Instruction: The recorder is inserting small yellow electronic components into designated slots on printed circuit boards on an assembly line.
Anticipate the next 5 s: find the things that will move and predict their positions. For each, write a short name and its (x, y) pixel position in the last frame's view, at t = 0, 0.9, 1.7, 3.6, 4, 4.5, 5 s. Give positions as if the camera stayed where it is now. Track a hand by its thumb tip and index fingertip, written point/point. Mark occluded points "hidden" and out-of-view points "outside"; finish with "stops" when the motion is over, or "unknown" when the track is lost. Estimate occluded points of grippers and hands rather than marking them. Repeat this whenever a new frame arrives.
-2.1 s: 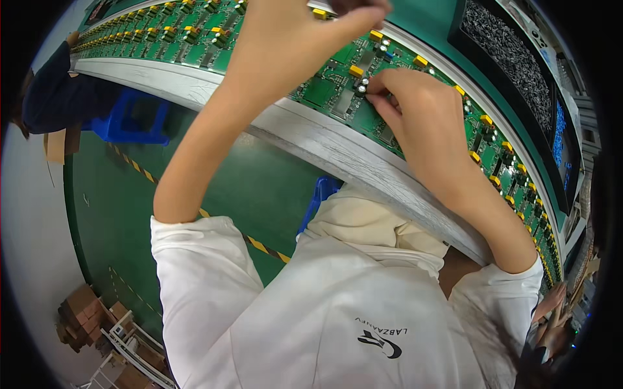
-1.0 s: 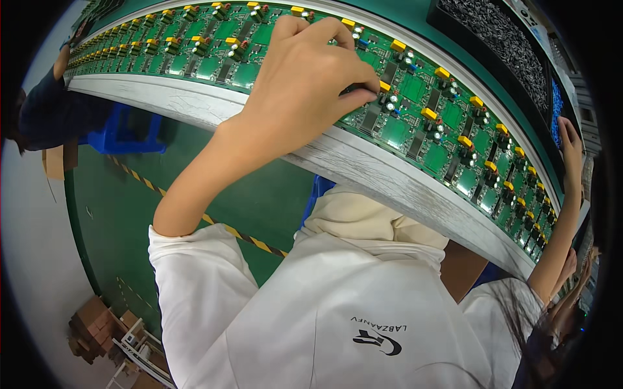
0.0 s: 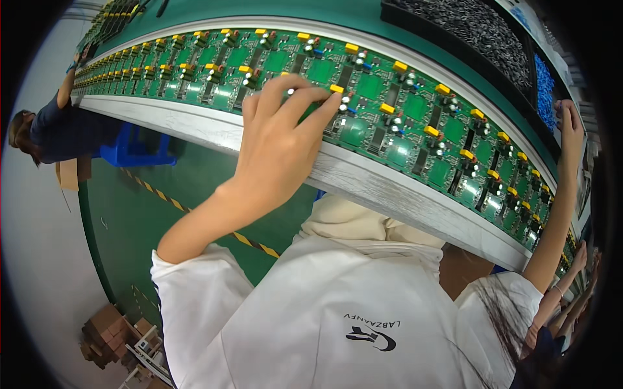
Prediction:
small blue capacitor: hidden (353, 36) (277, 38) (324, 51) (324, 51) (324, 51) hidden
small blue capacitor: hidden hidden hidden hidden hidden (432, 59) (265, 74)
left hand: (313, 127)/(337, 99) (450, 16)/(449, 9) outside (305, 51)/(307, 43) outside (445, 6)/(450, 2) outside
right hand: (561, 101)/(558, 96) (370, 41)/(362, 32) (282, 34)/(285, 32) (558, 106)/(557, 108) (566, 106)/(565, 101) (440, 65)/(436, 54) (276, 74)/(277, 65)

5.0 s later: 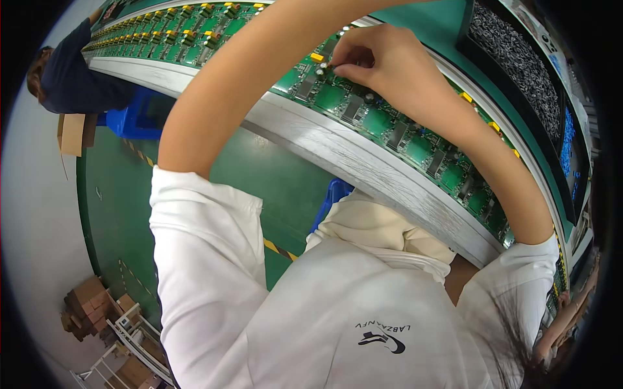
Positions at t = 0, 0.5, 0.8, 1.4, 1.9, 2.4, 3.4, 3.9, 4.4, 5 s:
small black component: hidden (303, 21) (256, 47) (276, 60) (359, 92) (374, 96) hidden hidden hidden hidden
right hand: (345, 70)/(346, 62) (343, 74)/(345, 64) (343, 76)/(344, 67) (344, 74)/(341, 64) (570, 107)/(572, 98) (574, 159)/(572, 154) (567, 145)/(566, 137) (565, 133)/(563, 128) (562, 131)/(562, 127) (569, 138)/(571, 131)

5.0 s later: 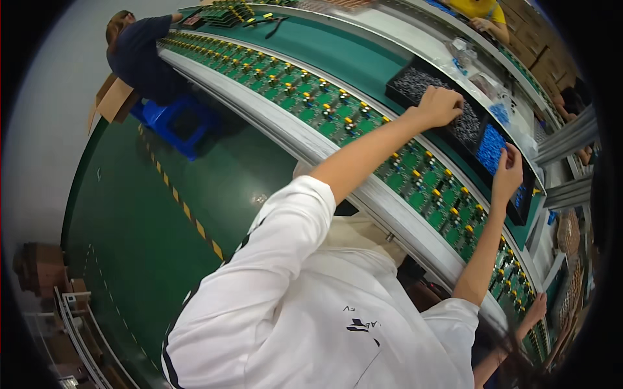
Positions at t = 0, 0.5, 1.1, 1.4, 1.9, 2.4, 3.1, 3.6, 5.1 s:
small blue capacitor: hidden (476, 135) (319, 82) (316, 81) (314, 83) (314, 83) (331, 93) (331, 93) hidden
small black component: hidden (390, 105) (323, 118) (323, 120) (319, 120) (311, 104) (325, 83) (327, 83) hidden
left hand: (460, 116)/(458, 108) (385, 108)/(388, 104) (317, 122)/(317, 115) (318, 124)/(317, 116) (314, 123)/(312, 114) (303, 109)/(306, 100) (321, 83)/(321, 82) (315, 87)/(316, 87) (409, 85)/(412, 82)
right hand: (504, 149)/(507, 144) (479, 139)/(477, 134) (322, 82)/(324, 80) (318, 81)/(321, 79) (318, 85)/(321, 82) (321, 85)/(322, 81) (528, 189)/(531, 190) (522, 183)/(522, 184) (509, 168)/(510, 162)

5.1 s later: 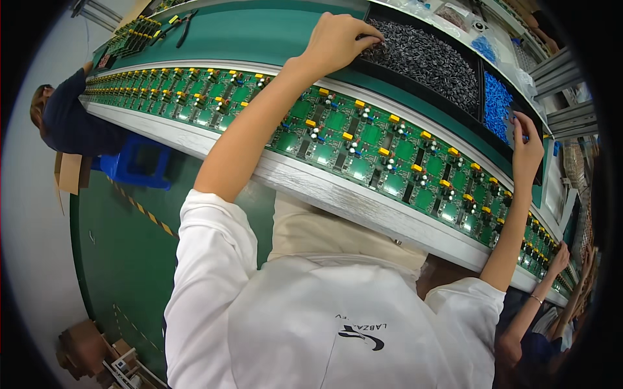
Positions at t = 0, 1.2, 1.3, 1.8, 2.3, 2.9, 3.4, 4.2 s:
small blue capacitor: hidden hidden (383, 46) (238, 101) (235, 105) (229, 109) (254, 117) (254, 117)
small black component: (383, 40) (252, 149) (248, 142) (234, 154) (236, 142) (239, 127) (248, 108) (253, 108)
left hand: (376, 42)/(377, 36) (248, 152)/(244, 146) (244, 148)/(239, 140) (237, 161)/(227, 153) unknown
right hand: (516, 120)/(515, 112) (472, 66)/(472, 59) (388, 48)/(388, 39) (244, 101)/(244, 95) (241, 104)/(243, 99) (244, 109)/(239, 100) (536, 124)/(535, 115) (525, 120)/(522, 118)

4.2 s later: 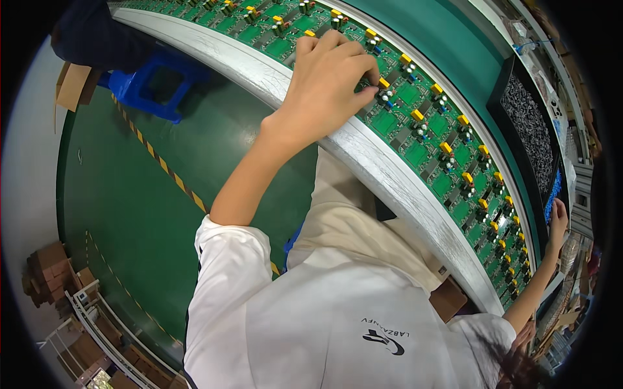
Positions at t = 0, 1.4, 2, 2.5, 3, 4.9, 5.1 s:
small black component: hidden hidden hidden hidden (535, 119) (436, 144) (436, 144)
left hand: (370, 88)/(367, 81) (368, 86)/(372, 80) (360, 93)/(375, 85) (516, 123)/(515, 114) (528, 119)/(525, 112) (419, 148)/(427, 139) (420, 147)/(428, 138)
right hand: (554, 201)/(553, 197) (553, 199)/(552, 196) (551, 199)/(548, 197) (554, 196)/(554, 189) (557, 197)/(555, 190) (352, 28)/(356, 23) (353, 29)/(356, 23)

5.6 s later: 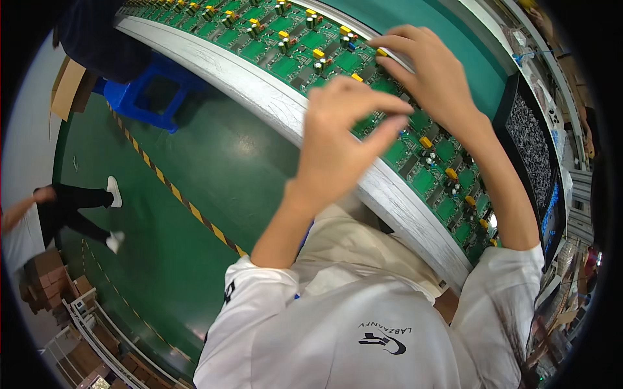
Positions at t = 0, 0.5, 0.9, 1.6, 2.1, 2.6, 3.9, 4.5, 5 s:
small black component: (409, 115) (378, 62) (376, 61) (376, 59) (377, 58) (378, 58) (380, 57) hidden hidden
left hand: (396, 120)/(402, 108) (368, 60)/(368, 59) (368, 59)/(369, 58) (368, 59)/(370, 59) (359, 59)/(363, 59) (361, 59)/(364, 60) (358, 61)/(360, 61) (364, 40)/(385, 38) (504, 115)/(503, 113)
right hand: (393, 56)/(389, 43) (556, 239)/(556, 237) (549, 229)/(546, 228) (549, 224)/(546, 221) (549, 222)/(546, 221) (549, 221)/(547, 221) (549, 221)/(548, 220) (552, 218)/(550, 216) (552, 214)/(551, 208)

